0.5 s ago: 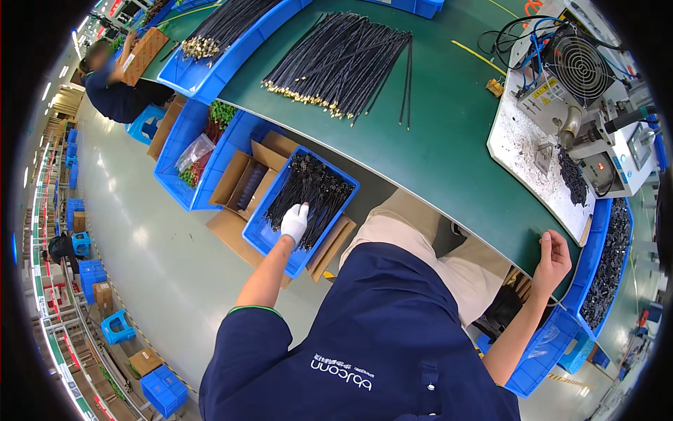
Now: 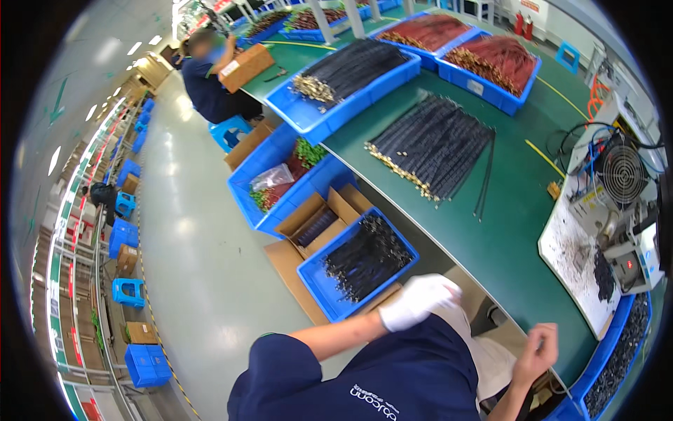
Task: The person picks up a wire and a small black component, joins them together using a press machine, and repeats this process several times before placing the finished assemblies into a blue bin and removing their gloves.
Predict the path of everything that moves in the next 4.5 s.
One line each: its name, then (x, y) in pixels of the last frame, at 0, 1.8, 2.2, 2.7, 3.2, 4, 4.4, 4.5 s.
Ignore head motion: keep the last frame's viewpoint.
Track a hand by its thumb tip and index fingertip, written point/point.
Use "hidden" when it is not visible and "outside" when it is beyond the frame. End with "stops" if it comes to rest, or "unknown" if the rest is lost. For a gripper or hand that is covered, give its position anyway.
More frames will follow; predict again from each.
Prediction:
white work glove: (419, 300) (491, 320) (509, 315) (492, 328) (492, 320) (480, 328) (488, 331) (487, 331)
left hand: (442, 295)/(449, 298) (517, 324)/(533, 330) (515, 302)/(534, 314) (521, 326)/(523, 328) (523, 336)/(532, 309) (512, 340)/(522, 323) (507, 341)/(516, 334) (514, 340)/(517, 337)
right hand: (529, 330)/(530, 332) (526, 354)/(528, 358) (535, 333)/(542, 335) (513, 339)/(519, 334) (517, 334)/(525, 334) (531, 338)/(538, 338) (516, 340)/(521, 338) (519, 341)/(523, 341)

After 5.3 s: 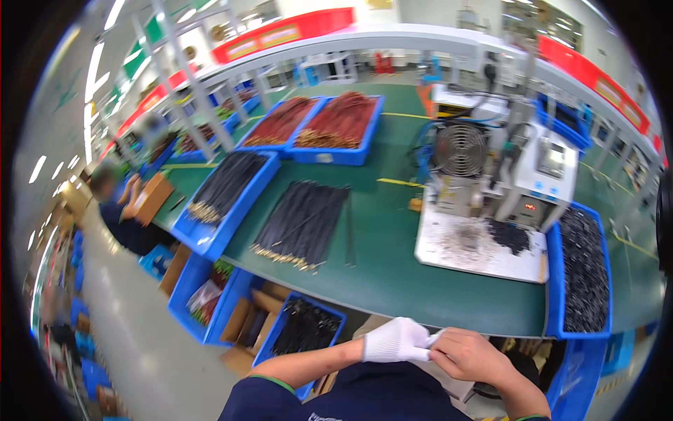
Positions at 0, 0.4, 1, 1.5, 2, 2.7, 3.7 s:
white work glove: (397, 341) (408, 342) (400, 332) (407, 329) (416, 331) (406, 337) (369, 278)
left hand: (431, 355)/(412, 348) (425, 364)/(419, 352) (426, 338)/(418, 337) (423, 333)/(437, 325) (435, 317)/(448, 311) (414, 318)/(431, 310) (335, 266)/(323, 253)
right hand: (429, 358)/(436, 356) (438, 364)/(444, 360) (436, 343)/(439, 339) (468, 325)/(474, 326) (449, 298)/(451, 298) (441, 285)/(443, 305) unknown

